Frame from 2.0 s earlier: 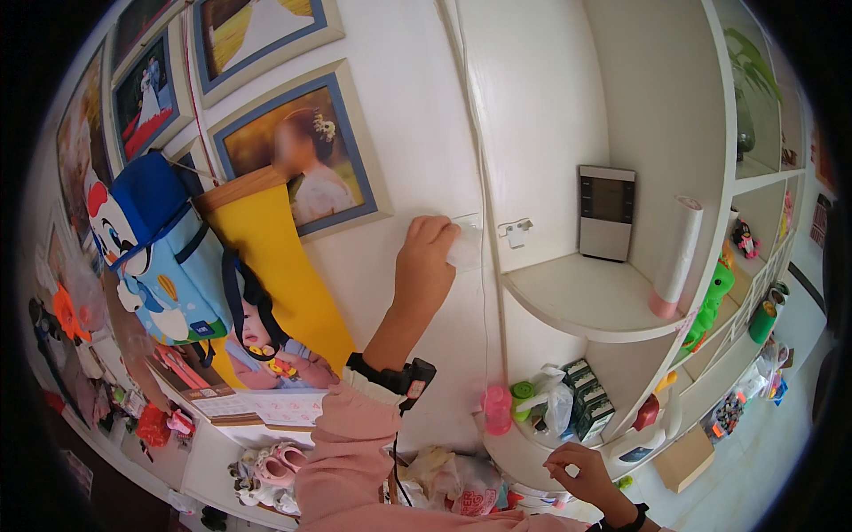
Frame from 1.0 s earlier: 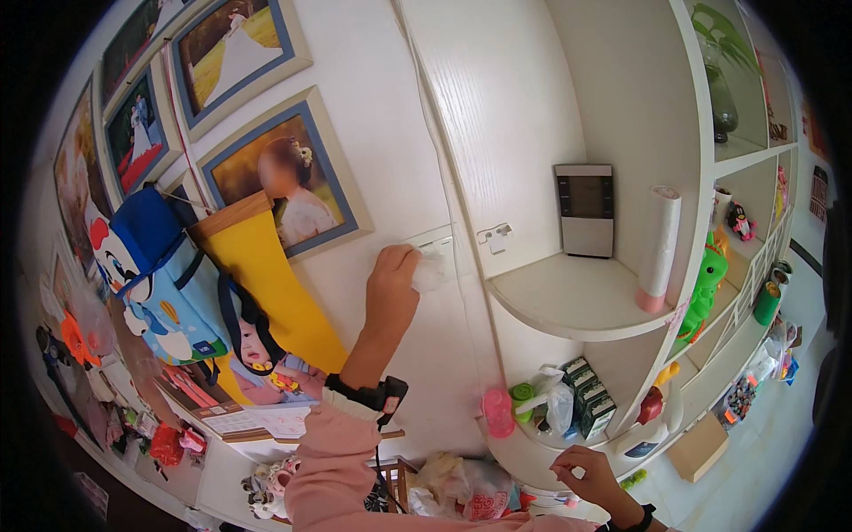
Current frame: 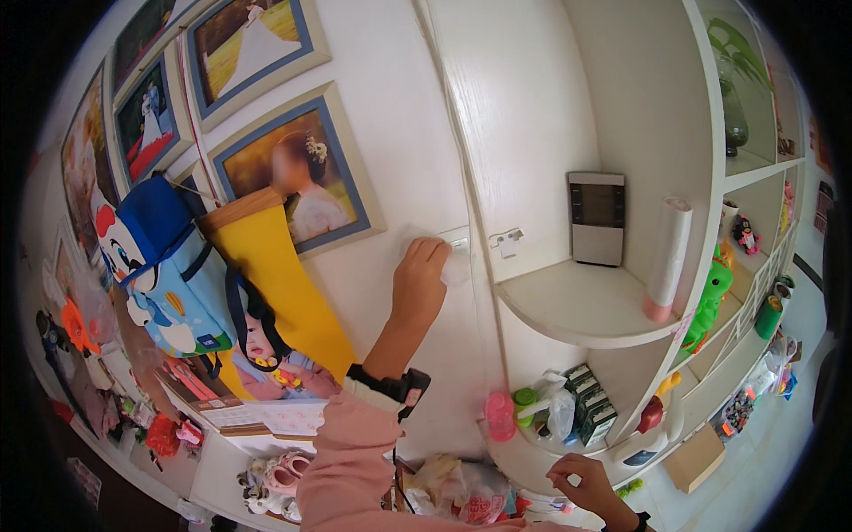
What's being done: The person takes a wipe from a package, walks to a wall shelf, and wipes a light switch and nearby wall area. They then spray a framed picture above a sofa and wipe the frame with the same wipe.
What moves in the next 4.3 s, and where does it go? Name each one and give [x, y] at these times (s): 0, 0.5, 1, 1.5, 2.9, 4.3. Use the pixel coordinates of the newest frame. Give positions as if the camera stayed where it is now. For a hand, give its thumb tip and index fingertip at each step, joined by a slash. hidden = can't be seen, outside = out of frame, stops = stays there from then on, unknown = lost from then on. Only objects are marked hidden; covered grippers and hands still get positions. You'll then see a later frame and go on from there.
white wipe: [451, 265] [452, 266] [443, 270] [415, 282] [447, 285] [468, 252]
left hand: [433, 267]/[447, 247] [433, 270]/[443, 251] [423, 274]/[437, 253] [398, 288]/[408, 265] [444, 320]/[462, 292] [449, 263]/[460, 233]

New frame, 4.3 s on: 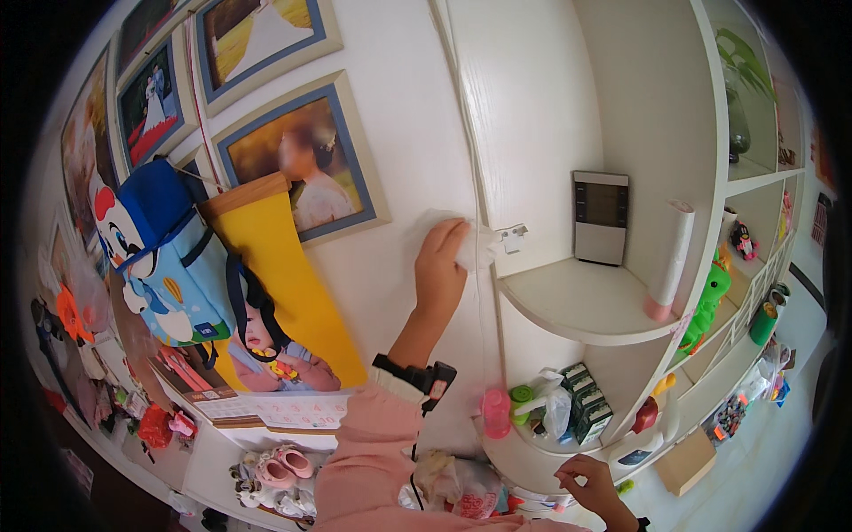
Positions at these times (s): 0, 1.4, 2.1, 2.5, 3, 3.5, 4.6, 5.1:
white wipe: [471, 246] [438, 273] [430, 282] [443, 264] [469, 281] [433, 265] [447, 284] [407, 280]
left hand: [452, 257]/[464, 228] [420, 280]/[435, 253] [414, 289]/[425, 263] [423, 270]/[439, 243] [449, 285]/[464, 265] [419, 265]/[424, 243] [439, 290]/[439, 287] [404, 287]/[396, 286]

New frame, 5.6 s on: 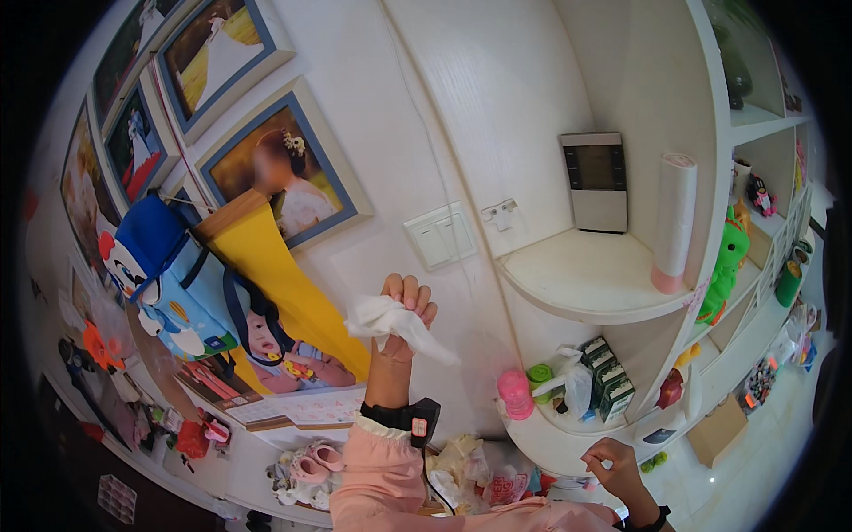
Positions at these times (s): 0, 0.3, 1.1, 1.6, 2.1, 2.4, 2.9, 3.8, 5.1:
white wipe: [389, 323] [413, 281] [413, 241] [429, 238] [445, 207] [406, 241] [434, 226] [430, 242] [441, 342]
left hand: [385, 308]/[394, 301] [414, 278]/[403, 259] [410, 245]/[403, 237] [403, 248]/[412, 234] [429, 234]/[434, 213] [392, 250]/[397, 233] [415, 236]/[422, 218] [415, 253]/[418, 234] [432, 352]/[435, 338]

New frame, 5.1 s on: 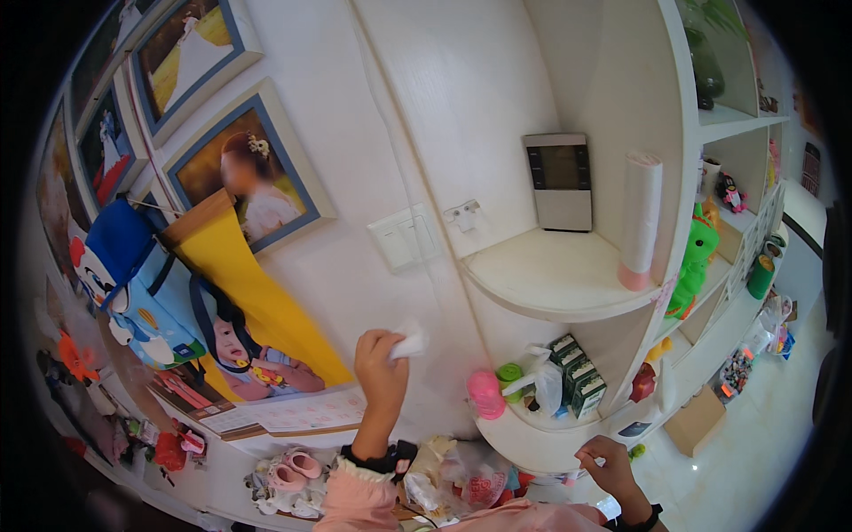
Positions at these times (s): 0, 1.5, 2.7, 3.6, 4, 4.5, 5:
white wipe: [407, 344] [546, 241] [489, 254] [530, 245] [482, 268] [556, 302] [626, 346]
left hand: [399, 355]/[401, 341] [446, 428]/[490, 405] [470, 452]/[496, 446] [476, 454]/[498, 451] [472, 460]/[494, 458] [485, 458]/[506, 455] [494, 452]/[512, 451]
right hand: [579, 457]/[579, 454] [545, 255]/[547, 230] [502, 268]/[490, 254] [541, 248]/[531, 236] [502, 270]/[477, 265] [612, 320]/[566, 313] [653, 362]/[628, 339]

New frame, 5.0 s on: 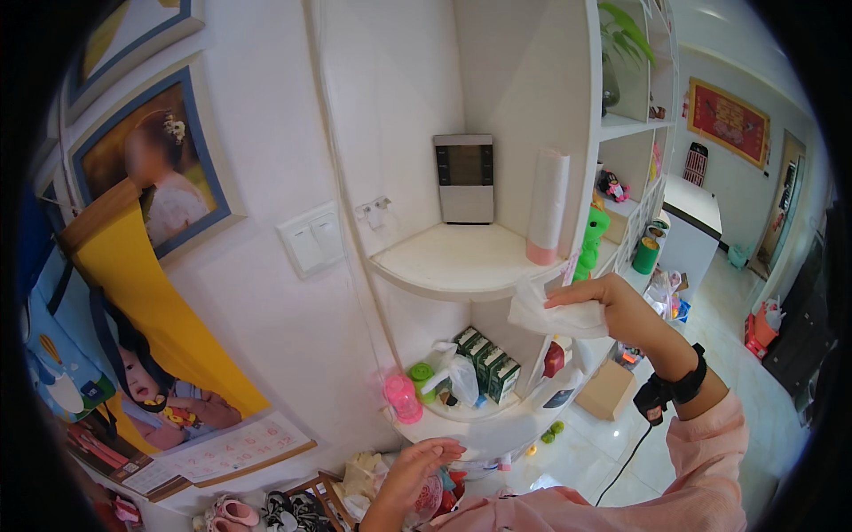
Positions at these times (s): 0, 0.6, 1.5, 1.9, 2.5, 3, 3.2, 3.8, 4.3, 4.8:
white wipe: [549, 314] [521, 400] [484, 446] [498, 450] [512, 462] [567, 506] [590, 518] outside hidden hidden
white spray bottle with dark label: [563, 386] [563, 386] [558, 393] [558, 386] [619, 416] [691, 528] outside hidden hidden hidden
left hand: [440, 447]/[455, 443] [465, 407]/[487, 388] [475, 449]/[475, 440] [492, 452]/[489, 444] [508, 463]/[508, 454] [559, 506]/[561, 500] [585, 518]/[586, 512] outside unknown
right hand: [577, 323]/[549, 307] [538, 392]/[518, 388] [557, 398]/[574, 350] [549, 382]/[558, 345] [615, 414]/[614, 392] [690, 527]/[702, 505] outside/[712, 528] unknown

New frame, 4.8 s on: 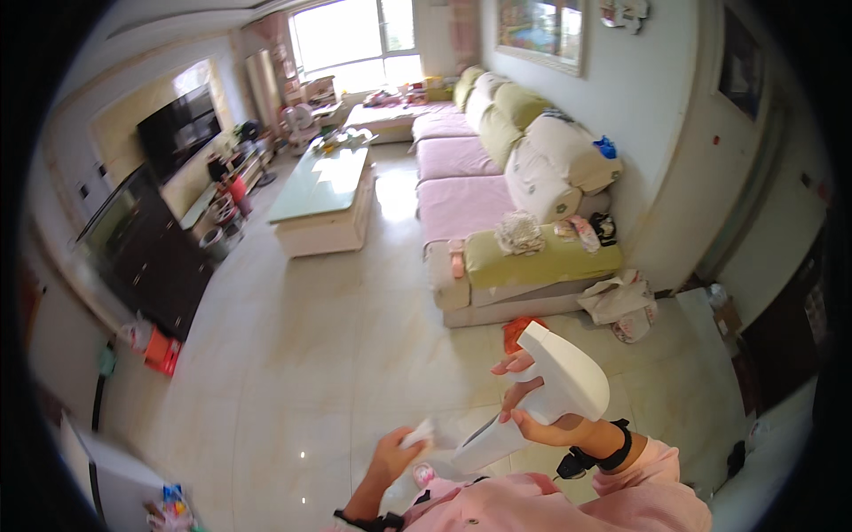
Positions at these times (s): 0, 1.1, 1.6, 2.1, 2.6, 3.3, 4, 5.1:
white wipe: [422, 435] [342, 243] [328, 196] [348, 153] [371, 124] [415, 107] [422, 105] [482, 102]
white spray bottle with dark label: [528, 406] [473, 196] [427, 152] [419, 129] [438, 105] [444, 80] [476, 64] [535, 88]
left hand: [424, 443]/[421, 439] [333, 245]/[333, 246] [322, 195]/[323, 195] [343, 152]/[344, 154] [366, 122]/[367, 123] [412, 105]/[413, 107] [418, 101]/[421, 103] [479, 99]/[480, 101]
right hand: [514, 417]/[510, 368] [468, 197]/[477, 173] [428, 151]/[435, 135] [425, 120]/[440, 110] [442, 101]/[443, 101] [448, 71]/[460, 68] [479, 48]/[487, 45] [540, 81]/[546, 76]

